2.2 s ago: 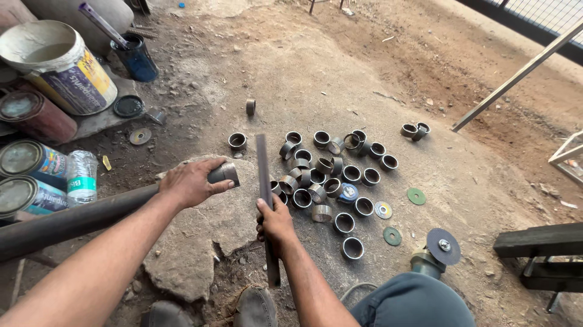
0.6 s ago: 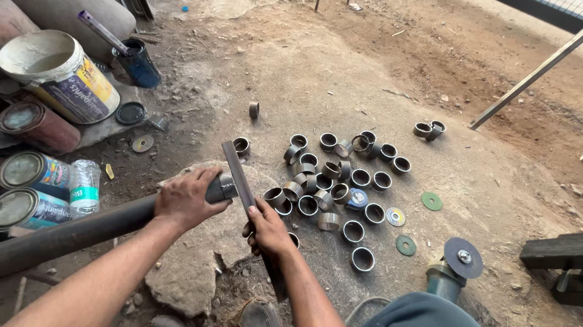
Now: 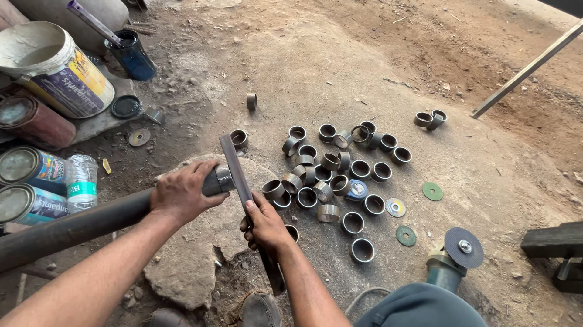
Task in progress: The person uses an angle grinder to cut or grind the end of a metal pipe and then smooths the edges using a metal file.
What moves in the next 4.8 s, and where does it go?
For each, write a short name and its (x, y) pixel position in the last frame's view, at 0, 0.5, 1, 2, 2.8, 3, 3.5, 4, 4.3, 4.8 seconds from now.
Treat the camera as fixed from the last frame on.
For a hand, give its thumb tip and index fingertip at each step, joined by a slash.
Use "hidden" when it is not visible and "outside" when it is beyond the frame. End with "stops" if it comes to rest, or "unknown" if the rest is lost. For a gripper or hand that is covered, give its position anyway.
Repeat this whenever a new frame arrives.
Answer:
long steel pipe: (114, 214) (116, 214) (117, 214) (109, 219) (81, 239) (68, 240) (69, 234) (79, 235) stops
dark angle iron bar: (251, 213) (256, 212) (255, 219) (263, 214) (289, 245) stops
short steel pipe ring: (224, 178) (224, 178) (226, 177) (228, 181) (235, 183) (231, 180) (233, 179) (236, 182) stops
small white chalk piece: hidden hidden hidden hidden hidden (226, 259) (224, 255) (234, 172) (219, 163) (222, 177)
left hand: (224, 200)/(210, 162) (223, 200)/(210, 162) (225, 200)/(211, 161) (226, 202)/(216, 165) (196, 218)/(189, 177) (191, 217)/(188, 180) (187, 211)/(188, 177) (187, 203)/(188, 185) stops
right hand: (248, 202)/(247, 191) (252, 201)/(250, 191) (251, 205)/(249, 195) (259, 206)/(260, 194) (252, 256)/(248, 244) (226, 270)/(225, 262) (222, 256)/(226, 253) (237, 170)/(240, 168) (220, 165)/(224, 161) (220, 170)/(224, 169)

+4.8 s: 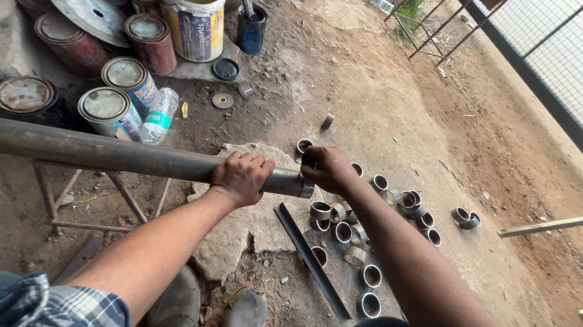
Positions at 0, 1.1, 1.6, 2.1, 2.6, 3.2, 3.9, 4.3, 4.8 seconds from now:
left hand: (256, 180)/(264, 166) (256, 181)/(266, 164) (256, 173)/(270, 161) (252, 174)/(262, 168) (246, 179)/(262, 175) (248, 169)/(262, 166) (255, 168)/(265, 164) (244, 174)/(257, 173) (244, 182)/(259, 172)

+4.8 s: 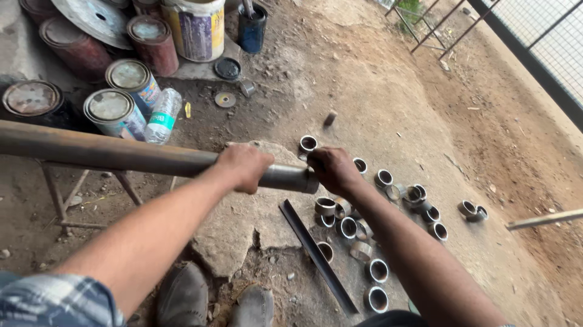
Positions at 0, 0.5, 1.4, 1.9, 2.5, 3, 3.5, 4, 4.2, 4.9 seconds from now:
small white chalk piece: (309, 169) (310, 170) (308, 169) (307, 167) (308, 171) (307, 174) (308, 171) (303, 191) (285, 202) (230, 234)
left hand: (246, 180)/(261, 171) (252, 176)/(264, 167) (257, 186)/(265, 167) (244, 171)/(256, 170) (259, 169)/(270, 164) (250, 186)/(260, 170) (255, 171)/(261, 170) (251, 194)/(262, 173) (253, 192)/(265, 167) (250, 182)/(261, 165)
right hand: (307, 163)/(308, 166) (310, 164)/(310, 164) (307, 163)/(308, 163) (308, 161)/(306, 163) (310, 164)/(310, 166) (310, 166)/(307, 166) (308, 165)/(308, 166) (305, 201)/(302, 194) (291, 229)/(289, 224) (290, 196)/(296, 186)

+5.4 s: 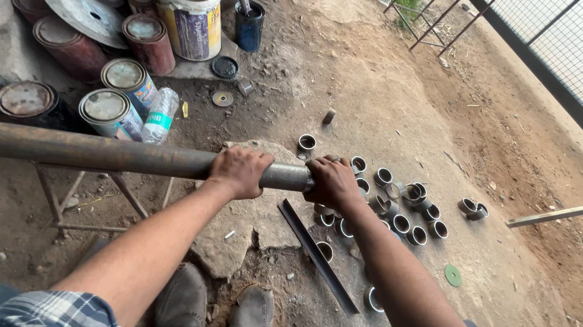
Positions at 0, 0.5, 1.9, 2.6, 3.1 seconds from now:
long steel pipe: (155, 160) (167, 163) stops
short steel pipe ring: (310, 179) (358, 195) hidden hidden hidden
left hand: (253, 179)/(262, 166) (257, 181)/(263, 164) (260, 188)/(269, 168) stops
right hand: (309, 191)/(307, 168) (352, 209)/(351, 196) (321, 288)/(316, 254) (310, 294)/(305, 260) (308, 293)/(304, 259)

